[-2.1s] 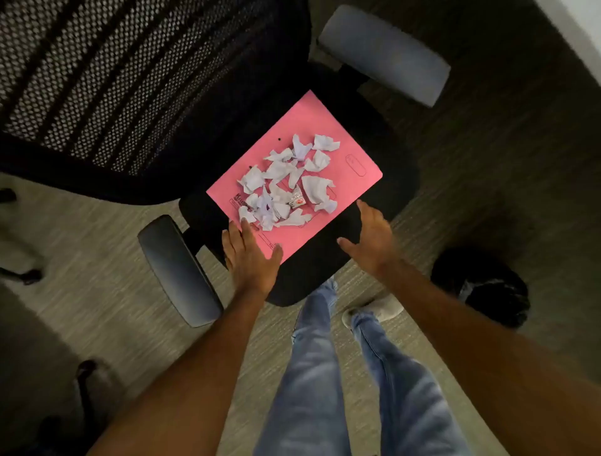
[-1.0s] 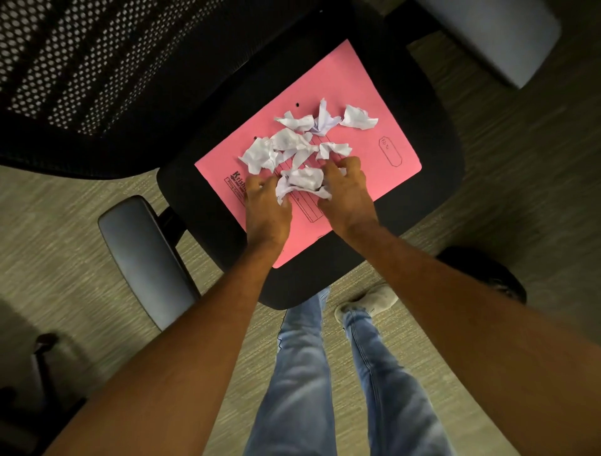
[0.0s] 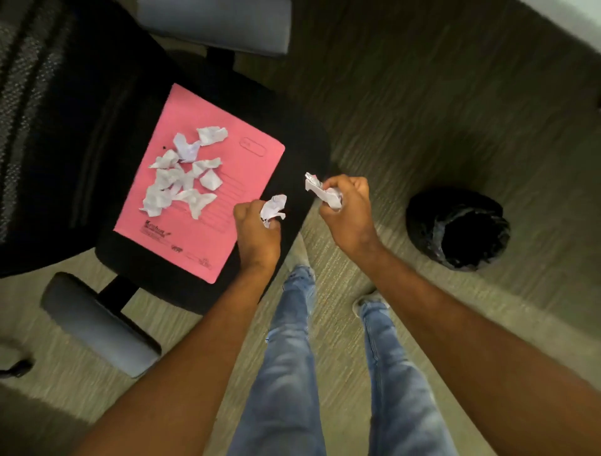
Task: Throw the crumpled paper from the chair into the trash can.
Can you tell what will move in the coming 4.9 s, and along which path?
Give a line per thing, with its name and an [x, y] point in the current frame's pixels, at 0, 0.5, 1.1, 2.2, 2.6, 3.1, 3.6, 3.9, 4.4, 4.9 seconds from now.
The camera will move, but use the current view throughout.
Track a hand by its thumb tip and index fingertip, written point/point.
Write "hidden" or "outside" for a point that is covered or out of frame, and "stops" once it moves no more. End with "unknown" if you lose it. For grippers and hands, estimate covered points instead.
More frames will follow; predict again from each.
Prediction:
crumpled white paper scraps: [272, 210] [463, 232] [481, 235] hidden hidden hidden hidden hidden hidden hidden
crumpled white paper scraps: [324, 192] [510, 257] [501, 255] hidden hidden hidden hidden hidden hidden hidden
crumpled white paper scraps: [169, 191] [169, 191] [169, 191] [169, 191] [169, 191] [169, 191] [187, 186] [189, 183] [200, 189] [207, 202]
crumpled white paper scraps: [199, 152] [199, 152] [199, 152] [199, 152] [199, 152] [199, 152] [193, 163] [196, 171] [205, 179] [244, 171]
left hand: [277, 223]/[277, 210] [448, 239]/[446, 229] [468, 245]/[466, 235] [435, 235]/[431, 218] [355, 222]/[350, 193] [201, 221]/[152, 197] [204, 200]/[145, 164] [197, 200]/[163, 164] [195, 197]/[179, 178] [201, 209]/[190, 193]
right hand: [333, 211]/[329, 193] [495, 266]/[504, 255] [488, 262]/[495, 256] [479, 250]/[492, 238] [406, 206]/[419, 180] [226, 183]/[220, 134] [199, 196]/[168, 136] [196, 196]/[172, 156] [201, 186]/[194, 171] [239, 185]/[232, 166]

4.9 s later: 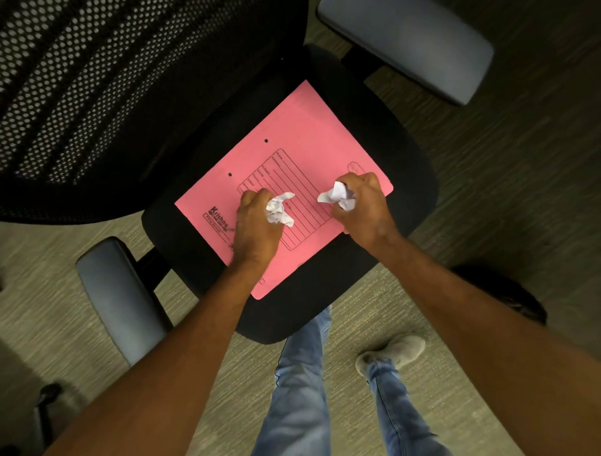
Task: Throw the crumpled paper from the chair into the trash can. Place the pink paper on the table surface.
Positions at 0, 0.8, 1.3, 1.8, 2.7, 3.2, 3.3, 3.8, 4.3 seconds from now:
crumpled white paper scraps: [279, 210] [464, 306] [513, 349] [506, 328] hidden hidden hidden hidden hidden
crumpled white paper scraps: [338, 196] [498, 328] [517, 376] [509, 354] hidden hidden hidden hidden hidden
left hand: [279, 219]/[275, 199] [475, 317]/[484, 311] [522, 368]/[530, 359] [517, 354]/[513, 335] [529, 352]/[527, 328] [468, 294]/[470, 267] [442, 277]/[446, 249] [273, 201]/[271, 170] [238, 182]/[217, 161]
right hand: [332, 210]/[334, 188] [508, 344]/[517, 336] [526, 388]/[533, 384] [518, 362]/[525, 359] [542, 372]/[548, 366] [517, 325]/[525, 311] [495, 305]/[503, 290] [361, 221]/[380, 203] [326, 235]/[332, 225]

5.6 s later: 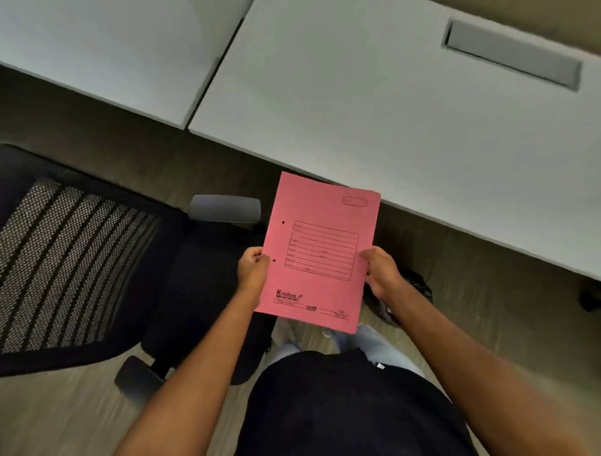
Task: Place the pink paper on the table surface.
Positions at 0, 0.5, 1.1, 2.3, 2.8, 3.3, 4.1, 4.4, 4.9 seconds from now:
pink paper folder: [318, 251] [371, 184] [402, 88] [391, 37] [391, 35] [397, 19] stops
left hand: [268, 257]/[269, 254] [320, 197]/[320, 191] [355, 92]/[355, 89] [362, 40]/[356, 29] [371, 76]/[364, 40] [374, 60]/[372, 22] [362, 75]/[362, 47] [358, 93]/[357, 67] [380, 127]/[375, 98]
right hand: [362, 260]/[357, 252] [429, 205]/[415, 199] [457, 115]/[452, 104] [403, 70]/[417, 59] [386, 79]/[408, 58] [387, 62]/[412, 44] [394, 78]/[418, 59] [399, 99]/[422, 84] [420, 140]/[438, 126]

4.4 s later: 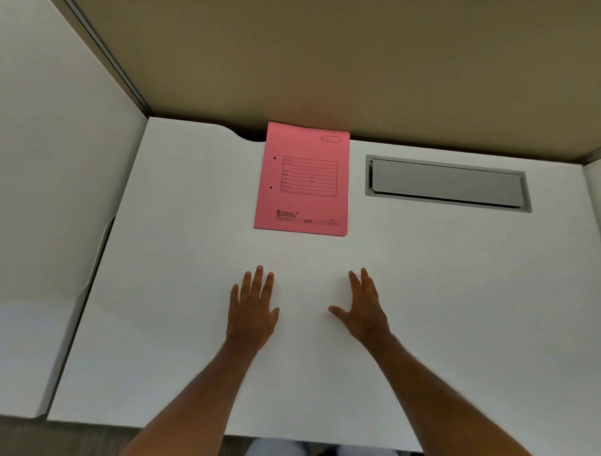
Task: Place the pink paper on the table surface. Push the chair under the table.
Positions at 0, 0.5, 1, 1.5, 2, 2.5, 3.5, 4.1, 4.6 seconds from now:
left hand: [277, 309]/[267, 274] [310, 408]/[293, 365] outside outside outside outside outside outside unknown
right hand: [331, 306]/[354, 271] [370, 404]/[389, 364] outside outside outside outside outside unknown

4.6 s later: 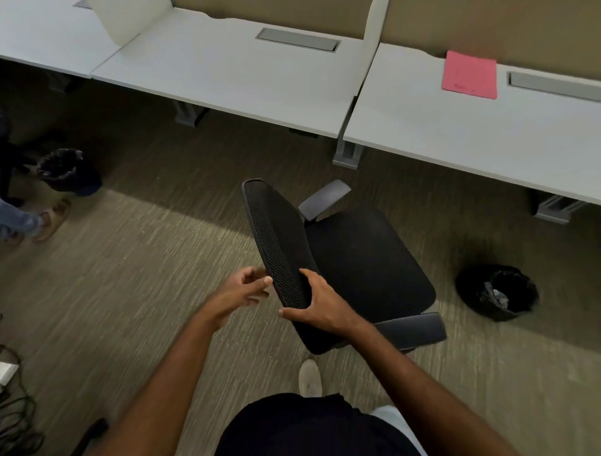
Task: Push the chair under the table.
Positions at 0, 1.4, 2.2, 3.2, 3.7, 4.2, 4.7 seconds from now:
black mesh office chair: [315, 268] [356, 281] [402, 236] [437, 202] [445, 191] [450, 194] [449, 193]
left hand: [274, 281]/[270, 276] [343, 308]/[335, 273] [428, 237]/[397, 220] [499, 158]/[468, 149] [508, 136]/[474, 133] stops
right hand: [279, 312]/[301, 268] [394, 340]/[413, 316] [462, 252]/[473, 243] [533, 163]/[530, 163] [536, 143]/[536, 144] [537, 141]/[535, 141] [533, 145]/[533, 142]

